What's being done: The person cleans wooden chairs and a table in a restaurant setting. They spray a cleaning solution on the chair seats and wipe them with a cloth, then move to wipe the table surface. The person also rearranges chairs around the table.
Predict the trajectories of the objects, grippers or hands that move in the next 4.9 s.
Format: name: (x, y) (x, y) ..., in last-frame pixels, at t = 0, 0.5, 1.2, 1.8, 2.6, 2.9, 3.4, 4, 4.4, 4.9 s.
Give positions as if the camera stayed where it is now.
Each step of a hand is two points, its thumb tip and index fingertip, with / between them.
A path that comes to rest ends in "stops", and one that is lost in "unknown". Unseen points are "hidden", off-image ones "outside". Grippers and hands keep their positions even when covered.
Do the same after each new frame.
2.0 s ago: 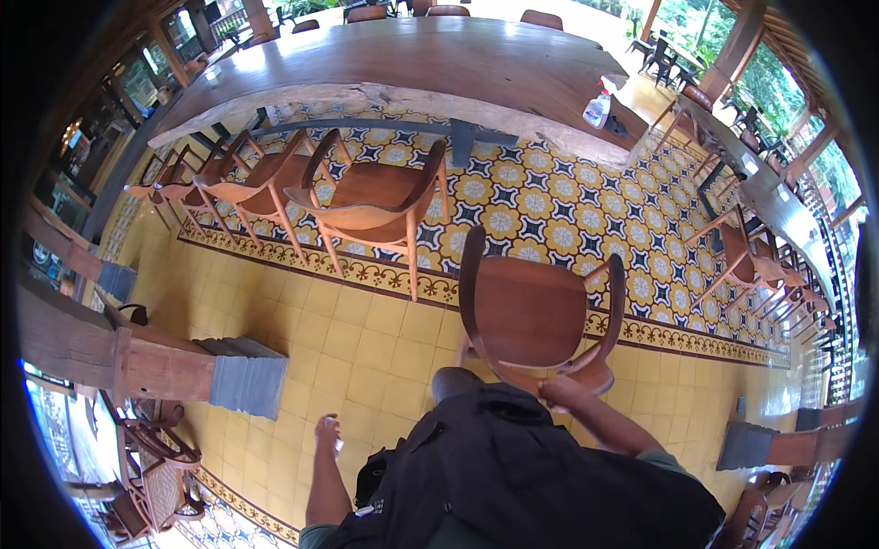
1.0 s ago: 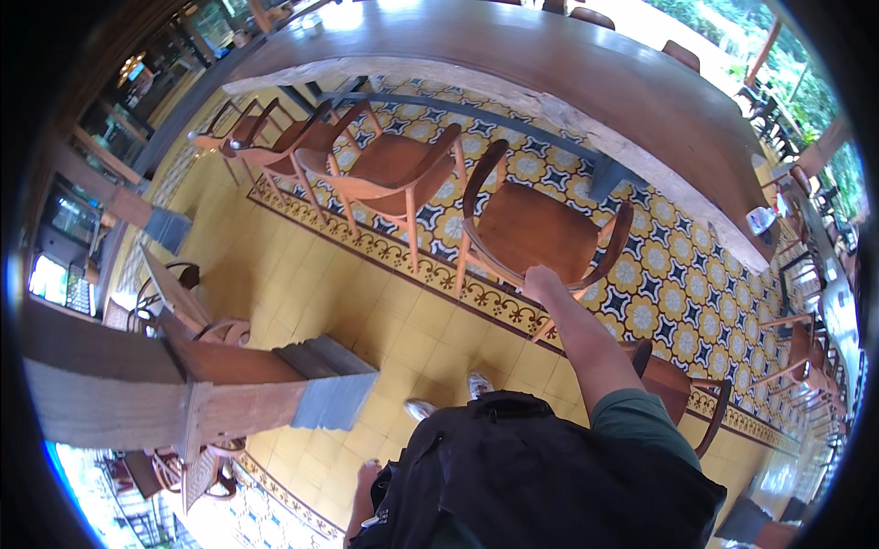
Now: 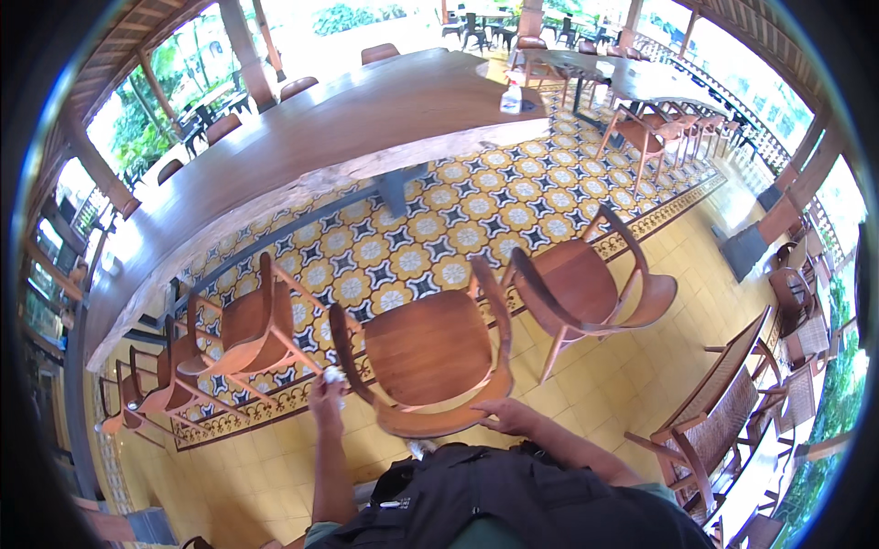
crumpled white tissue: (334, 377) (639, 385) (709, 274) (700, 223) (638, 131) (607, 113) (549, 81) (472, 62) (422, 75) (423, 82)
left hand: (338, 383)/(333, 374) (637, 384)/(633, 384) (703, 266)/(703, 267) (694, 219)/(693, 222) (637, 133)/(634, 134) (605, 114)/(601, 114) (548, 95)/(544, 97) (499, 94)/(488, 95) stops
right hand: (483, 426)/(473, 409) (644, 396)/(641, 384) (721, 278)/(717, 279) (701, 222)/(696, 221) (640, 130)/(634, 130) (610, 107)/(603, 110) (549, 77)/(545, 79) (471, 58)/(470, 60) (421, 74)/(420, 74) (423, 80)/(419, 81)

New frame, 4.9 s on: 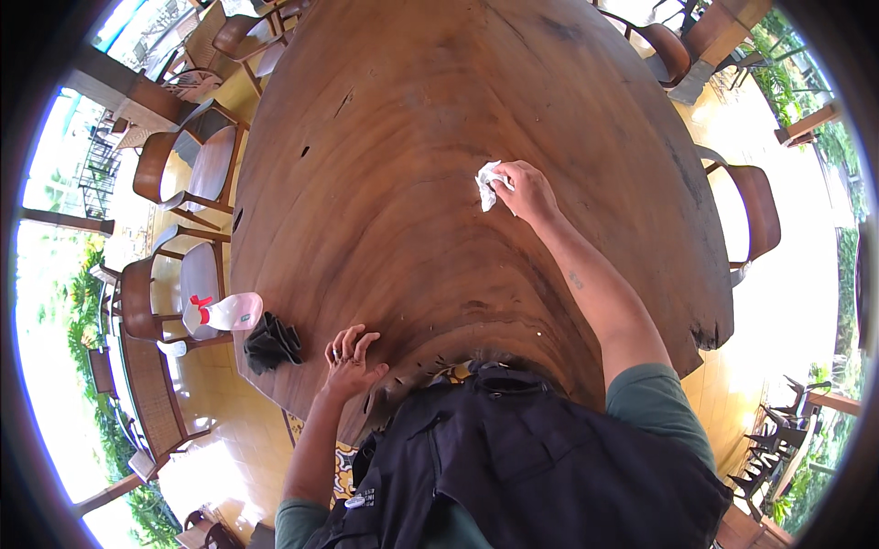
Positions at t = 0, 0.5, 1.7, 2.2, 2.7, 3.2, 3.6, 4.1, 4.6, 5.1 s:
crumpled white tissue: (489, 181) (488, 182) (507, 216) (583, 290) (671, 415) (719, 429) (762, 394) (740, 389) (793, 290) (796, 274)
left hand: (384, 370)/(375, 336) (386, 370)/(375, 334) (386, 367)/(375, 332) (383, 360)/(373, 323) (510, 387)/(512, 376) (683, 400)/(682, 389) (740, 339)/(736, 332) (776, 271)/(774, 270) (750, 217)/(746, 220) (773, 176)/(769, 177)
right hand: (493, 180)/(498, 172) (489, 187)/(491, 181) (504, 203)/(499, 200) (596, 285)/(591, 279) (676, 415)/(677, 410) (723, 432)/(723, 428) (764, 399)/(764, 397) (743, 394)/(741, 395) (796, 293)/(794, 293) (799, 276)/(798, 276)

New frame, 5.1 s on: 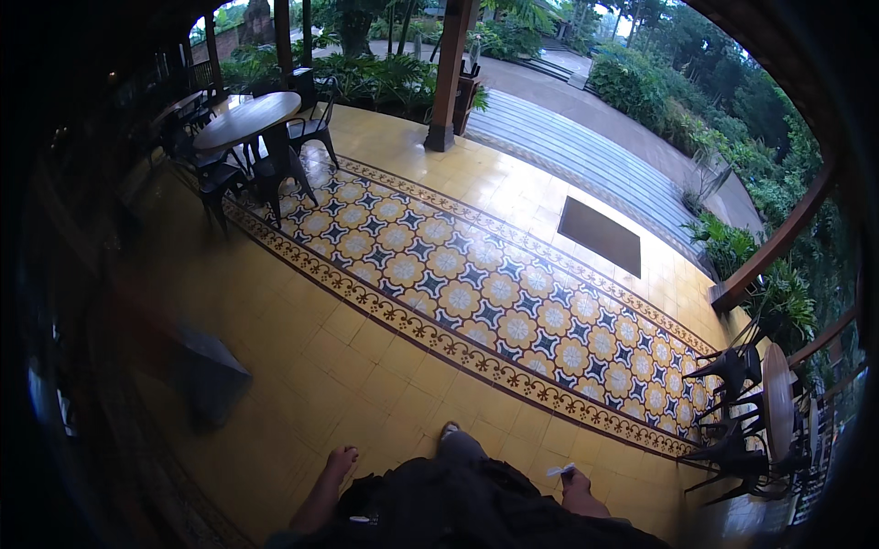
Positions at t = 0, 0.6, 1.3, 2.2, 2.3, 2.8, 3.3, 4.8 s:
crumpled white tissue: (560, 471) (474, 228) (479, 209) (418, 100) (409, 96) (372, 81) (325, 72) hidden
left hand: (354, 453)/(355, 453) (335, 333)/(338, 338) (339, 162)/(340, 167) (343, 102)/(345, 105) (343, 85)/(345, 88) (333, 96)/(332, 100) (313, 106)/(315, 106) (290, 89)/(291, 91)
right hand: (571, 464)/(571, 464) (477, 227)/(477, 227) (480, 205)/(480, 207) (419, 100)/(420, 101) (419, 101)/(420, 102) (372, 79)/(373, 80) (325, 69)/(325, 71) (297, 96)/(299, 96)

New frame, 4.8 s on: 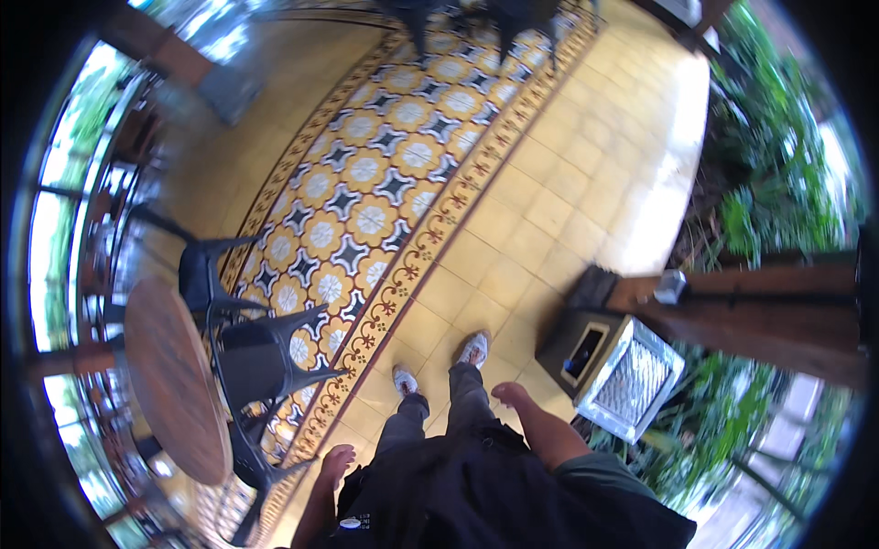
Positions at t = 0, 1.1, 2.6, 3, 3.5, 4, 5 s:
left hand: (349, 449)/(352, 447) outside outside outside/(179, 546) (155, 530)/(153, 521) (190, 525)/(193, 525) (145, 476)/(148, 476)
right hand: (492, 397)/(495, 401) outside outside (187, 546)/(187, 545) (161, 526)/(161, 525) (149, 491)/(149, 487) (128, 438)/(129, 436)

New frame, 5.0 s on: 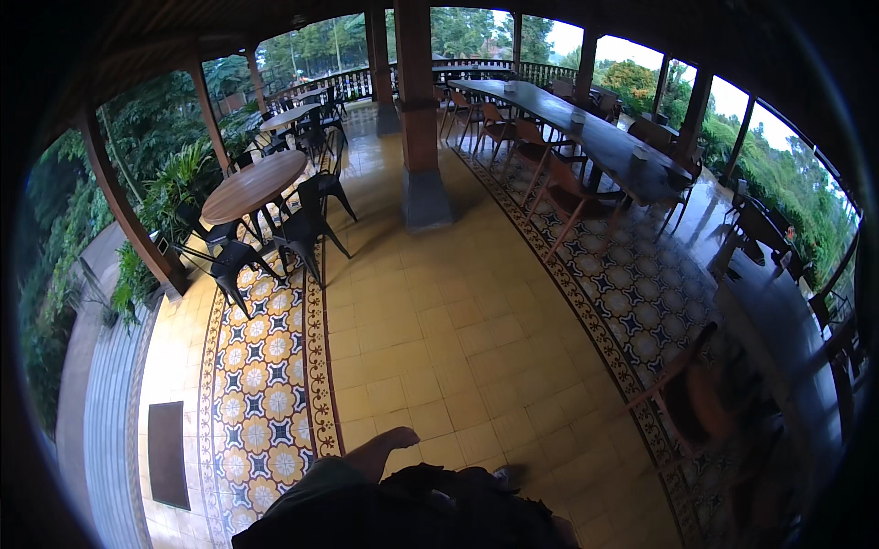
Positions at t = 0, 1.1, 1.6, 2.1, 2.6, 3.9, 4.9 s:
left hand: (420, 444)/(415, 444) (587, 276)/(585, 280) (614, 265)/(610, 269) (661, 247)/(658, 250) (672, 228)/(669, 229) (728, 220)/(727, 222) (771, 235)/(771, 237)
right hand: (543, 522)/(546, 518) (629, 377)/(623, 385) (696, 286)/(694, 291) (723, 255)/(723, 259) (744, 240)/(745, 242) (761, 230)/(760, 237) (795, 260)/(796, 264)

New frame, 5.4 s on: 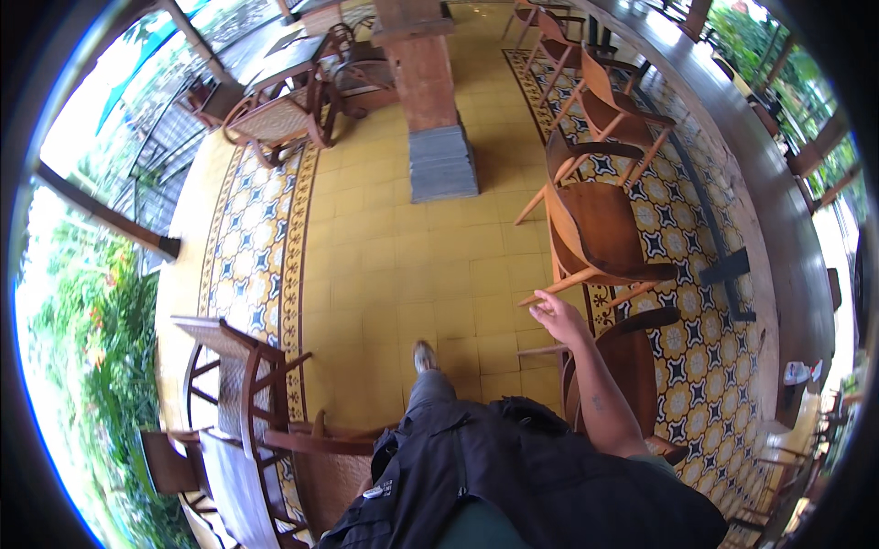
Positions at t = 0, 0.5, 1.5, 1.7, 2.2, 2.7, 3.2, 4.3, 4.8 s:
wooden armchair: (615, 113) (615, 113) (615, 113) (615, 113) (613, 99) (608, 100) (577, 109) (568, 74) (568, 74)
left hand: (379, 458)/(382, 456) (366, 261)/(369, 267) (470, 108)/(466, 110) (494, 79)/(494, 83) (471, 70)/(470, 76) (502, 29)/(502, 33) (486, 31)/(485, 35) (503, 2)/outside outside/(517, 0)
right hand: (531, 310)/(540, 291) (589, 252)/(583, 251) (604, 119)/(616, 119) (592, 64)/(604, 58) (581, 69)/(585, 74) (576, 72)/(577, 74) (529, 72)/(533, 77) (540, 29)/(543, 31) (511, 28)/(518, 29)

